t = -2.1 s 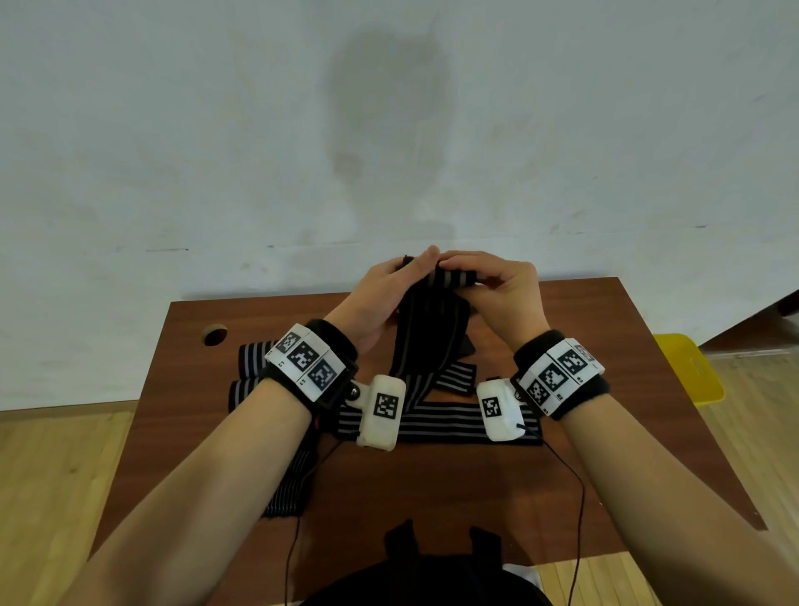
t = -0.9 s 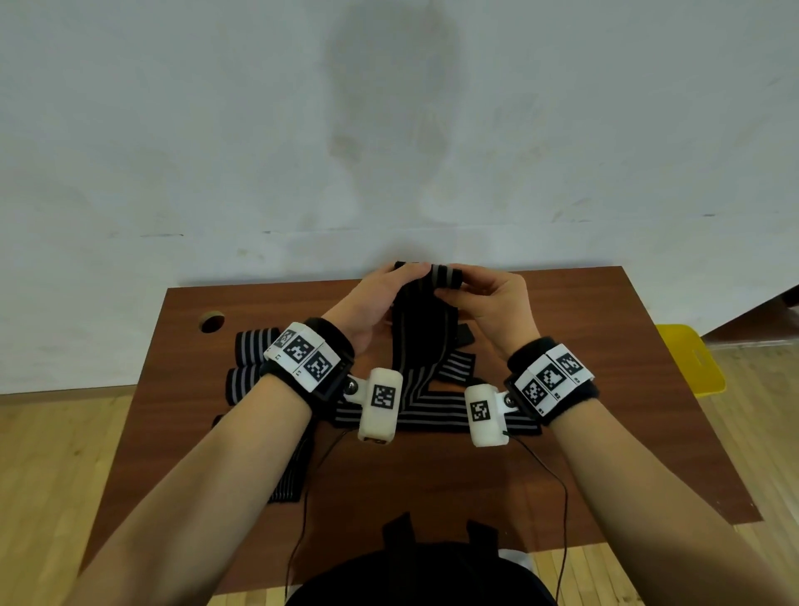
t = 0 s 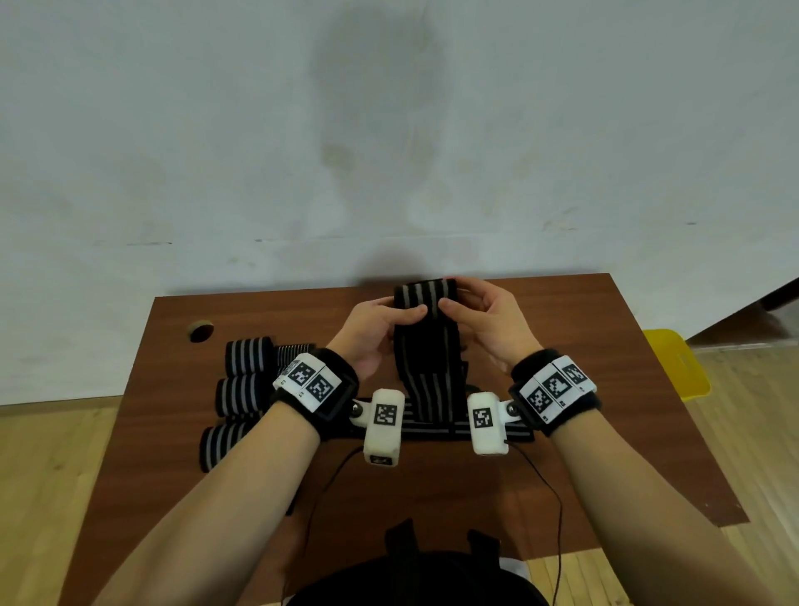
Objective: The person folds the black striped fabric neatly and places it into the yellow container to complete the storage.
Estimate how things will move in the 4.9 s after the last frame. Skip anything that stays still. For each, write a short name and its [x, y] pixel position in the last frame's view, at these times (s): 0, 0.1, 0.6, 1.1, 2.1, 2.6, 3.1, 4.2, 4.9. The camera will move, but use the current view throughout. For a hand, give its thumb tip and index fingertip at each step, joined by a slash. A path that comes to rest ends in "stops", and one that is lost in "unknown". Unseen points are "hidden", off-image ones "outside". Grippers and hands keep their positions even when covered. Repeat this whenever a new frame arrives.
black wrap with grey stripes: [428, 337] [426, 339] [407, 347] [393, 450] [389, 446] [378, 440] [378, 436] [377, 451] [380, 464]
left hand: [424, 313]/[426, 303] [426, 315]/[422, 301] [398, 307]/[388, 289] [385, 407]/[372, 390] [381, 419]/[374, 395] [386, 381]/[377, 387] [377, 375]/[370, 386] [376, 439]/[365, 409] [370, 447]/[367, 421]
right hand: [444, 306]/[442, 285] [443, 306]/[442, 284] [412, 364]/[409, 352] [403, 500]/[414, 482] [391, 413]/[389, 390] [389, 406]/[396, 394] [388, 402]/[396, 390] [383, 438]/[388, 400] [382, 450]/[383, 421]

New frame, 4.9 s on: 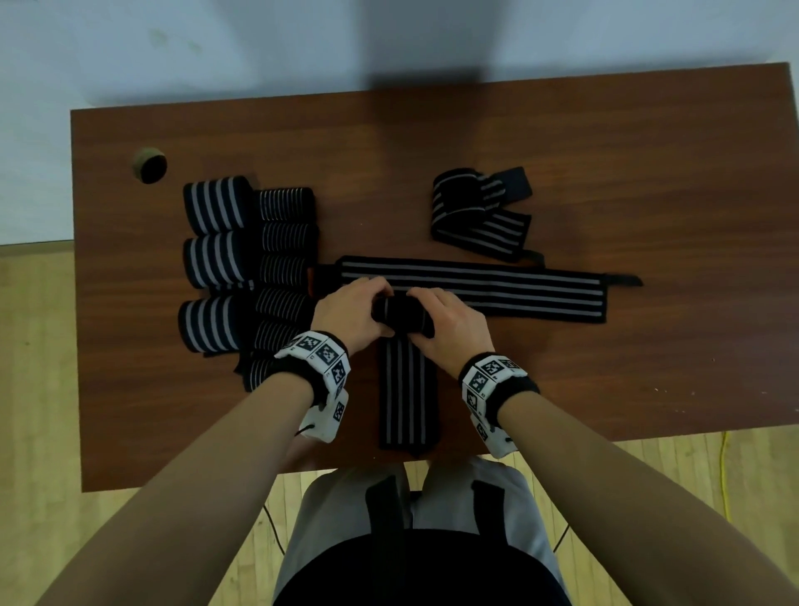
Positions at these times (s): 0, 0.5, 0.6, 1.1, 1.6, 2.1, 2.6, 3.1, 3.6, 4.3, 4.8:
black wrap with grey stripes: [406, 350] [415, 350] [415, 349] [416, 347] [413, 335] [407, 337] [414, 341] [418, 327] [414, 329] [314, 296] [235, 328]
left hand: [393, 330]/[389, 298] [414, 311]/[388, 298] [413, 320]/[390, 298] [414, 353]/[398, 310] [413, 341]/[408, 299] [406, 320]/[397, 299] [412, 349]/[403, 304] [412, 350]/[410, 304] [416, 336]/[400, 312] [299, 283]/[307, 275] [204, 306]/[212, 301]
right hand: [408, 334]/[410, 297] [417, 329]/[419, 307] [415, 340]/[419, 313] [417, 353]/[423, 297] [421, 341]/[425, 305] [416, 350]/[417, 319] [417, 353]/[425, 314] [418, 351]/[423, 300] [415, 360]/[422, 310] [321, 278]/[318, 286] [224, 332]/[255, 329]

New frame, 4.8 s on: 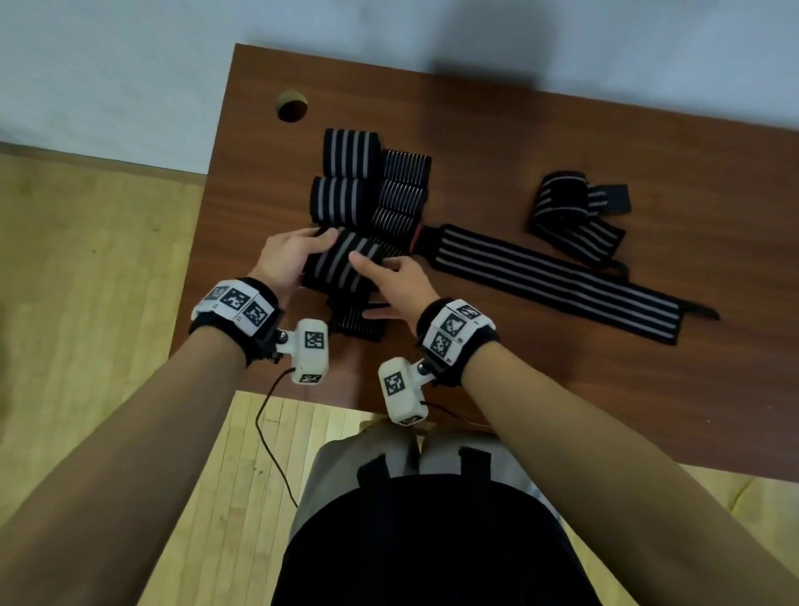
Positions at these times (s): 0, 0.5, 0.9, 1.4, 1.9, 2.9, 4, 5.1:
black wrap with grey stripes: [343, 262] [311, 295] [313, 300] [317, 303] [300, 299] stops
black striped wrap with grey tab: [577, 216] [577, 216] [577, 216] [577, 216] [577, 216] [565, 206] [564, 232] [494, 320]
black striped wrap with red tab: [556, 284] [556, 284] [556, 284] [556, 284] [561, 283] [664, 279] stops
left hand: [335, 232]/[333, 232] [295, 271]/[278, 274] [295, 280]/[284, 285] [304, 282]/[288, 270] [426, 229]/[413, 195] [495, 254]/[487, 238] [496, 242]/[518, 233] [445, 254]/[439, 268]
right hand: [349, 258]/[365, 266] [313, 295]/[342, 277] [323, 301]/[331, 282] [332, 310]/[334, 283] [455, 269]/[469, 237] [571, 210]/[582, 187] [609, 228]/[601, 204] [525, 337]/[518, 320]

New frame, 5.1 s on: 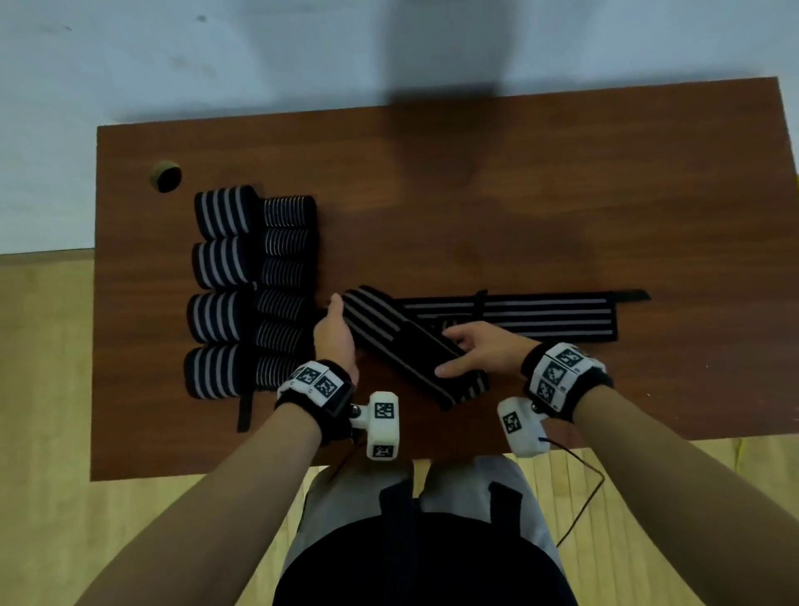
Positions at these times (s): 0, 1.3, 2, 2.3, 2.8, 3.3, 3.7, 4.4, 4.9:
black striped wrap with grey tab: [409, 344] [445, 322] [432, 239] [433, 164] outside outside outside outside outside
black striped wrap with red tab: [493, 315] hidden [447, 273] [446, 196] hidden hidden hidden hidden hidden
left hand: [339, 292]/[346, 304] [339, 313]/[340, 315] [376, 120]/[393, 133] [394, 4]/[417, 21] outside unknown
right hand: [430, 360]/[435, 338] [427, 347]/[421, 286] [412, 150]/[430, 140] [467, 14]/[484, 33] outside outside outside outside outside

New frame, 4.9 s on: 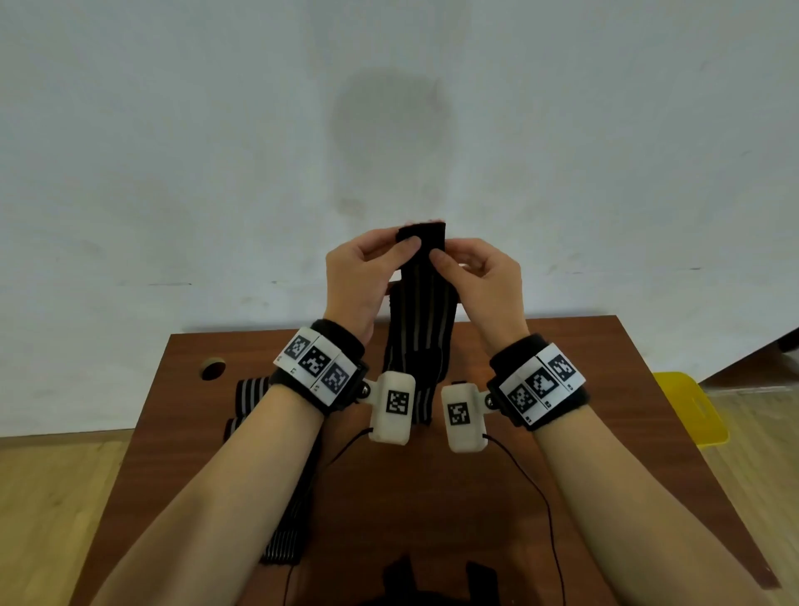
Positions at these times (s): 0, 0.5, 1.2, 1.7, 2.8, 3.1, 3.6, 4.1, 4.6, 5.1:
black striped wrap with grey tab: [422, 312] [417, 314] [427, 294] [423, 301] [415, 312] [415, 314] [418, 333] [414, 336] [417, 345] [414, 328]
black striped wrap with red tab: [422, 317] [419, 319] [427, 302] [426, 308] [415, 319] [415, 319] [421, 337] [417, 340] [419, 347] [417, 332]
left hand: [414, 244]/[414, 234] [412, 233]/[419, 234] [407, 260]/[412, 271] [405, 252]/[409, 260] [412, 264]/[411, 266] [418, 264]/[423, 266] [411, 264]/[430, 264] [414, 273]/[422, 264] [426, 278]/[431, 284] [407, 271]/[402, 250]
right hand: [436, 255]/[440, 247] [441, 245]/[436, 247] [454, 228]/[438, 231] [432, 269]/[433, 248] [430, 255]/[429, 238] [430, 255]/[426, 238] [431, 266]/[423, 258] [433, 288]/[424, 257] [434, 300]/[429, 281] [423, 307]/[426, 301]

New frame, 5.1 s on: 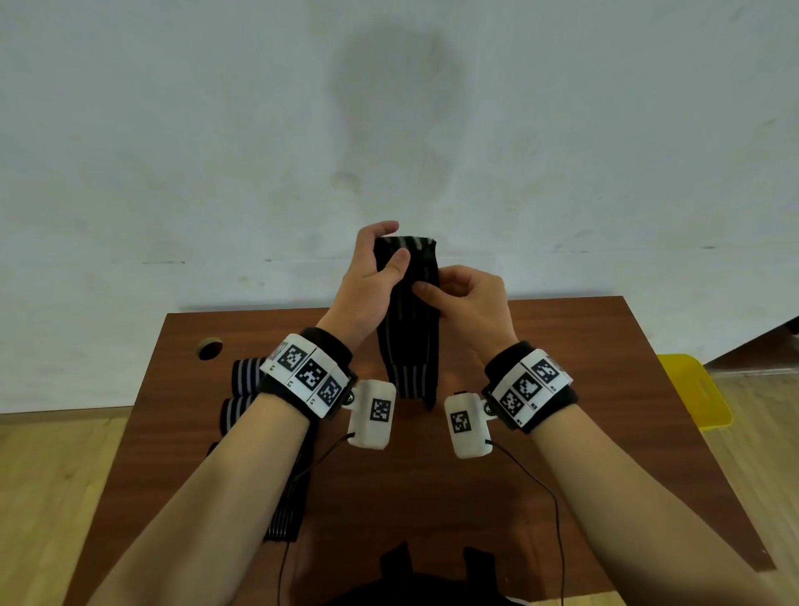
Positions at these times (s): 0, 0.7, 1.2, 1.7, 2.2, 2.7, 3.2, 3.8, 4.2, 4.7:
black striped wrap with grey tab: [408, 309] [411, 308] [411, 316] [416, 306] [419, 325] [415, 313] [417, 324] [412, 320] [423, 315] [417, 314]
black striped wrap with red tab: [411, 312] [412, 312] [413, 320] [417, 310] [421, 327] [416, 317] [418, 326] [413, 322] [424, 318] [417, 318]
left hand: [400, 248]/[395, 225] [396, 251]/[392, 230] [398, 259]/[392, 241] [409, 264]/[402, 244] [416, 267]/[414, 266] [412, 285]/[397, 261] [404, 256]/[409, 275] [416, 285]/[397, 272] [414, 289]/[412, 266] [413, 297]/[408, 265]
right hand: [418, 286]/[421, 280] [425, 269]/[430, 245] [433, 268]/[423, 257] [426, 275]/[434, 244] [429, 298]/[429, 276] [422, 283]/[430, 264] [422, 298]/[428, 269] [420, 292]/[422, 285] [434, 288]/[438, 256] [429, 305]/[435, 266]

